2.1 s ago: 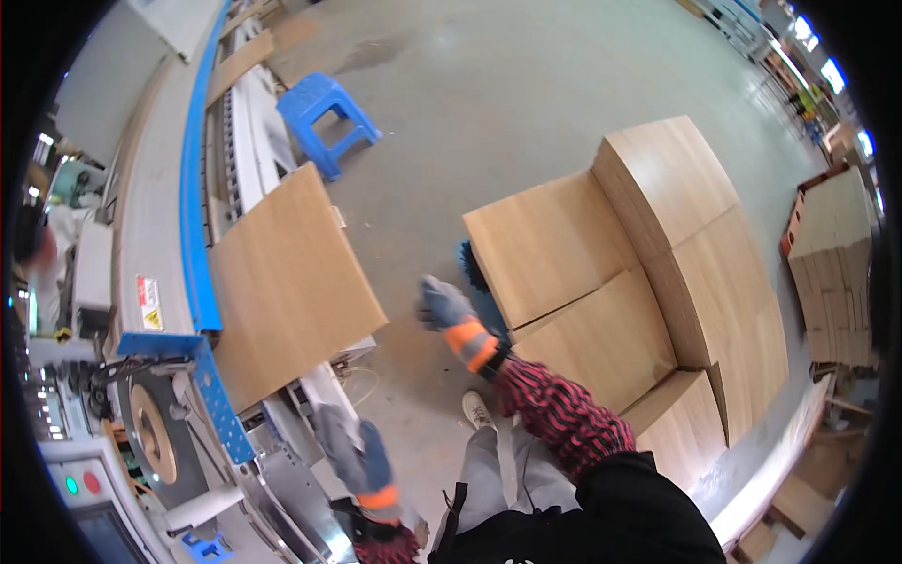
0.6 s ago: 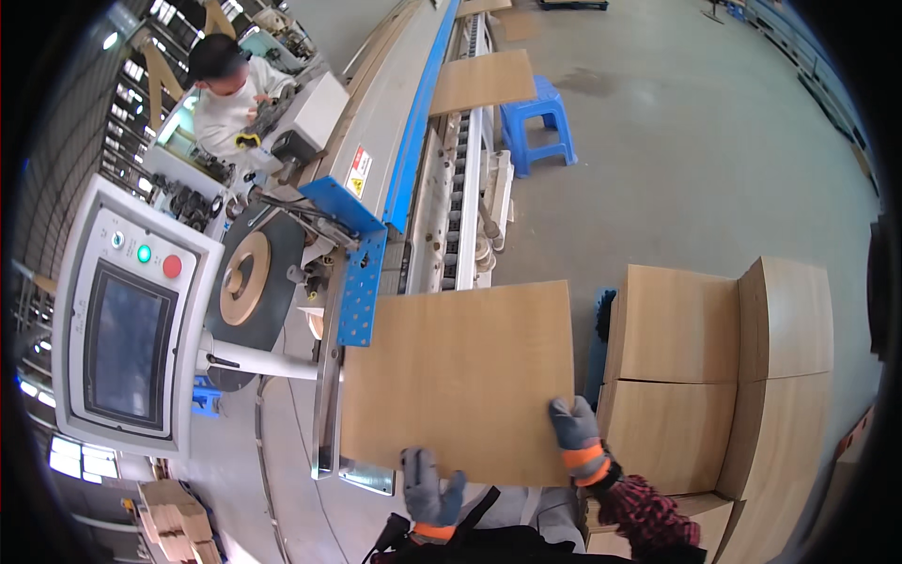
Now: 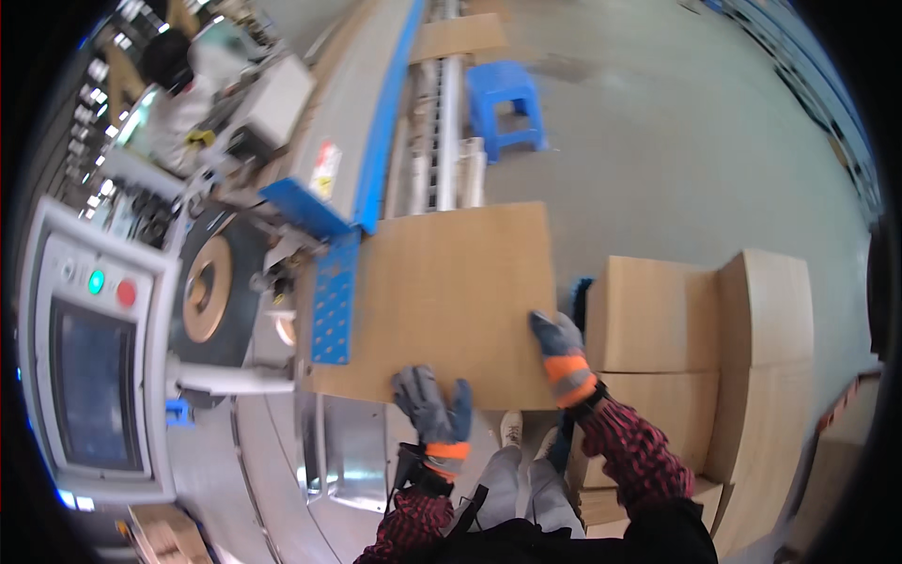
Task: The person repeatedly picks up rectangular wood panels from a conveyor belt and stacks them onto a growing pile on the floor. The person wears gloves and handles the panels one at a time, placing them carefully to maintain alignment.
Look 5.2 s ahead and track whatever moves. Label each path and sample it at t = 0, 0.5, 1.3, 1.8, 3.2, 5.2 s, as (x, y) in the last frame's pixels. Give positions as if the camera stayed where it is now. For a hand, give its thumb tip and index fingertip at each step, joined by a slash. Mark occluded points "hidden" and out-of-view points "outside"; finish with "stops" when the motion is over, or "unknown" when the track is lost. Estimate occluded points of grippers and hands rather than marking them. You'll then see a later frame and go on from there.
light wood panel: (440, 303) (472, 95) (472, 95) (472, 95) (472, 95) hidden
light wood panel: (660, 420) (660, 420) (617, 420) (502, 414) (457, 7) (457, 7)
light wood panel: (698, 505) (698, 505) (698, 505) (698, 505) (698, 505) (668, 473)
left hand: (456, 387)/(424, 374) (516, 385)/(498, 370) (564, 429)/(549, 442) (430, 480)/(382, 467) (558, 495)/(557, 487) (577, 391)/(570, 399)
right hand: (538, 313)/(531, 320) (658, 380)/(665, 366) (672, 412)/(668, 419) (592, 382)/(588, 376) (672, 537)/(667, 542) (593, 534)/(587, 512)

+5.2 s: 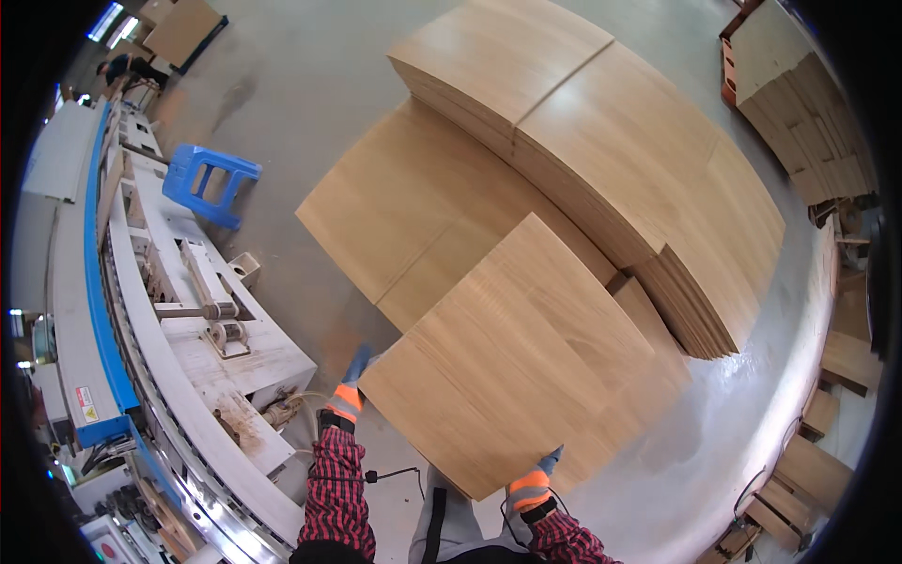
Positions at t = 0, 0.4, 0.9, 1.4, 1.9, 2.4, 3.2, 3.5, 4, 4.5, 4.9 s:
light wood panel: (507, 352) (405, 283) (375, 291) (282, 440) (165, 529) (113, 427) (66, 303) stops
light wood panel: hidden hidden hidden (414, 299) (414, 299) (414, 299) (423, 298) (399, 328) (224, 477) (208, 450) (195, 391)
left hand: (370, 349)/(386, 356) (310, 290)/(339, 295) (370, 384)/(379, 378) (320, 514)/(324, 503) (290, 539)/(262, 532) (217, 457)/(196, 456) (416, 389)/(428, 397) (372, 402)/(386, 416) (267, 549)/(264, 555) (258, 498)/(239, 502) (216, 455)/(198, 462)
right hand: (560, 443)/(532, 427) (510, 371)/(471, 356) (556, 263)/(581, 253) (514, 327)/(519, 337) (314, 448)/(326, 441) (225, 370)/(241, 371) (519, 237)/(545, 231) (515, 255)/(544, 262) (352, 370)/(355, 375) (250, 378)/(264, 376) (199, 338)/(205, 336)

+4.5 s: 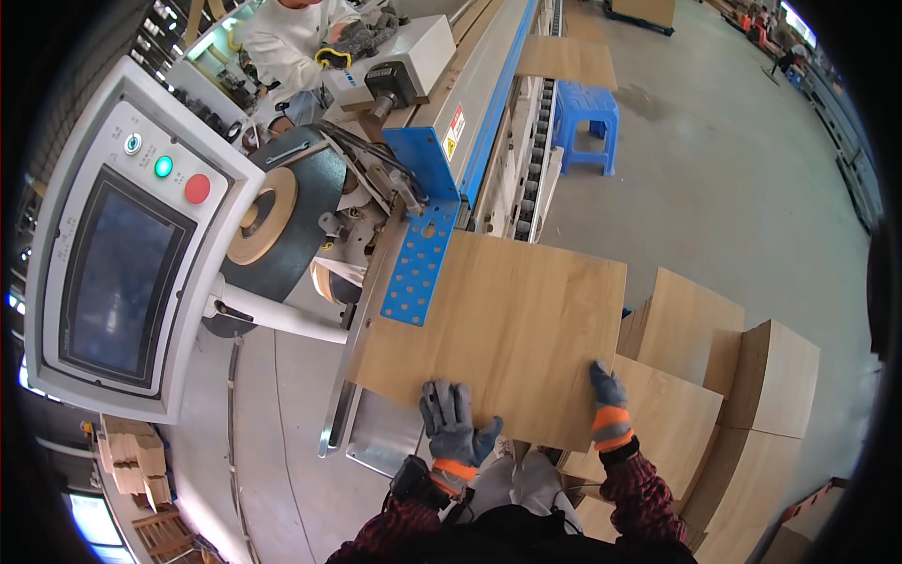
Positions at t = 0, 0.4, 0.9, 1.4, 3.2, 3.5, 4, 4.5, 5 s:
light wood panel: (496, 336) (522, 281) (608, 46) (608, 46) (608, 46) (608, 46) (608, 46) (608, 46) hidden
light wood panel: (660, 423) (660, 423) (639, 431) (627, 415) (622, 46) stops
light wood panel: hidden hidden hidden (762, 413) (762, 413) (672, 423) (671, 422) (642, 441) (518, 331)
left hand: (499, 419)/(461, 390) (501, 350)/(471, 325) (567, 431)/(555, 423) (556, 440)/(540, 448) (548, 353)/(526, 325) (570, 437)/(557, 438) (578, 430)/(556, 435) (443, 452)/(406, 435) (504, 404)/(476, 380)
right hand: (595, 364)/(588, 364) (614, 307)/(604, 300) (683, 462)/(693, 474) (661, 451)/(646, 461) (655, 396)/(662, 397) (675, 458)/(688, 467) (672, 456)/(668, 469) (605, 430)/(600, 441) (593, 362)/(592, 369)

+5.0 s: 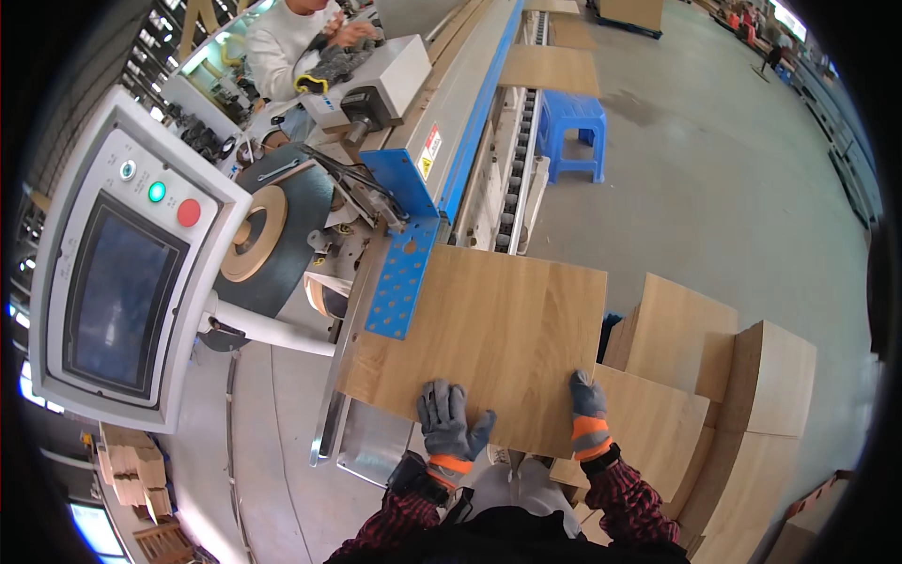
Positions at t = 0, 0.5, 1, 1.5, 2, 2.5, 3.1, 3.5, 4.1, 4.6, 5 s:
light wood panel: (482, 345) (539, 282) (555, 88) (555, 88) (555, 88) (555, 88) (555, 88) (555, 88) hidden hidden hidden
light wood panel: (651, 430) (651, 430) (628, 434) (633, 433) (563, 421) (472, 370) (515, 286) (595, 56) stops
light wood panel: hidden hidden hidden hidden (660, 441) (660, 441) (660, 441) (623, 438) (596, 422) (471, 395) (478, 347)
left hand: (487, 414)/(459, 391) (495, 331)/(471, 312) (552, 437)/(535, 431) (562, 443)/(549, 444) (462, 444)/(447, 454) (471, 442)/(440, 415) (486, 339)/(462, 320) (557, 433)/(543, 422) (526, 447)/(516, 457) (466, 462)/(432, 437) (476, 409)/(445, 383)
right hand: (577, 371)/(577, 378) (591, 330)/(578, 332) (662, 457)/(671, 466) (669, 459)/(679, 474) (622, 451)/(611, 455) (574, 394)/(565, 400) (602, 343)/(592, 344) (670, 469)/(678, 478) (641, 460)/(631, 470) (562, 439)/(558, 446) (575, 388)/(568, 395)

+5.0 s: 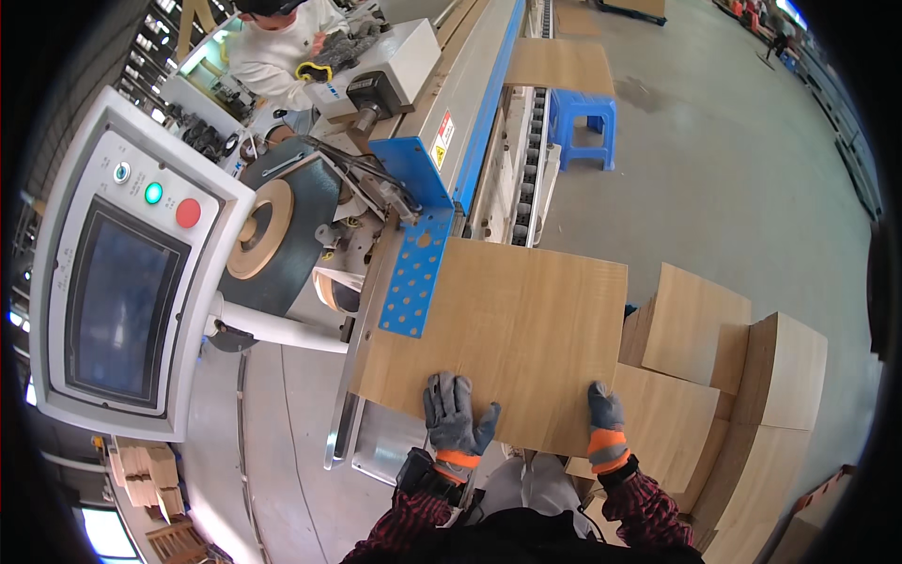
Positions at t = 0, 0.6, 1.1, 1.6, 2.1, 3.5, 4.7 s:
light wood panel: (496, 343) (534, 274) (584, 20) stops
light wood panel: (662, 426) (662, 426) (640, 427) (626, 417) (505, 393) (543, 209) (543, 209)
light wood panel: hidden hidden hidden (687, 436) (687, 436) (641, 429) (505, 404)
left hand: (494, 407)/(463, 381) (500, 319)/(475, 300) (570, 433)/(555, 431) (569, 434)/(555, 441) (474, 467)/(440, 444) (573, 420)/(560, 393) (481, 466)/(446, 439)
right hand: (595, 383)/(587, 390) (602, 323)/(595, 321) (678, 461)/(688, 470) (670, 445)/(660, 456) (591, 431)/(585, 439) (680, 450)/(694, 464) (596, 431)/(590, 443)

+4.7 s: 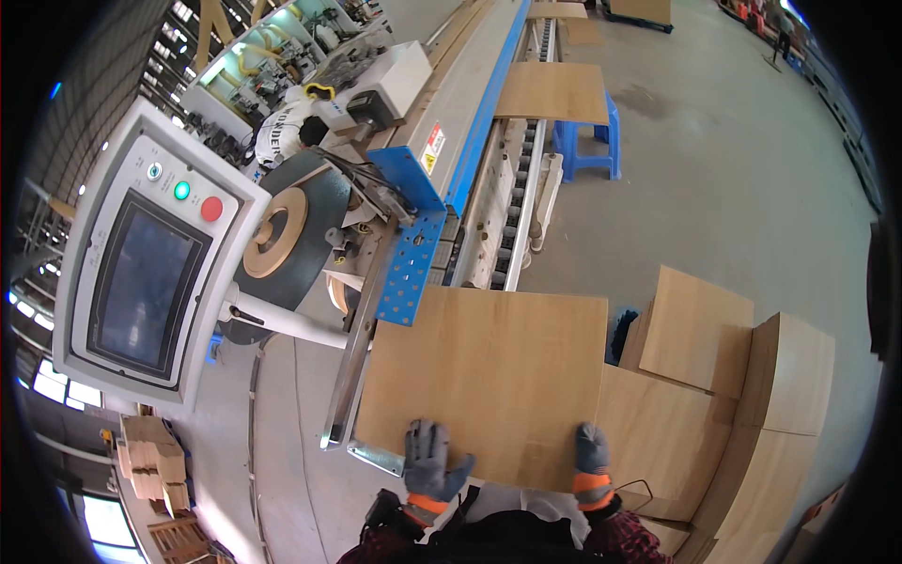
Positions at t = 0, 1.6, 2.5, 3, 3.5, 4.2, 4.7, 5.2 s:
light wood panel: (482, 385) (580, 80) (580, 80) (580, 80) (580, 80) hidden hidden hidden
light wood panel: (662, 440) (644, 428) (485, 356) (520, 329) (551, 260) (620, 202) stops
light wood panel: (656, 511) (656, 511) (656, 511) (656, 511) (656, 511) (622, 549) (601, 543) (510, 465)
left hand: (467, 454)/(435, 425) (578, 434)/(569, 442) (485, 447)/(447, 415) (481, 412)/(441, 373) (494, 290)/(460, 266) (554, 527)/(543, 525) (553, 520)/(539, 516) (439, 477)/(412, 446)
right hand: (586, 427)/(579, 439) (682, 467)/(687, 481) (577, 396)/(568, 407) (577, 362)/(572, 379) (612, 420)/(609, 416) outside (611, 563)/outside (579, 462)/(579, 458)

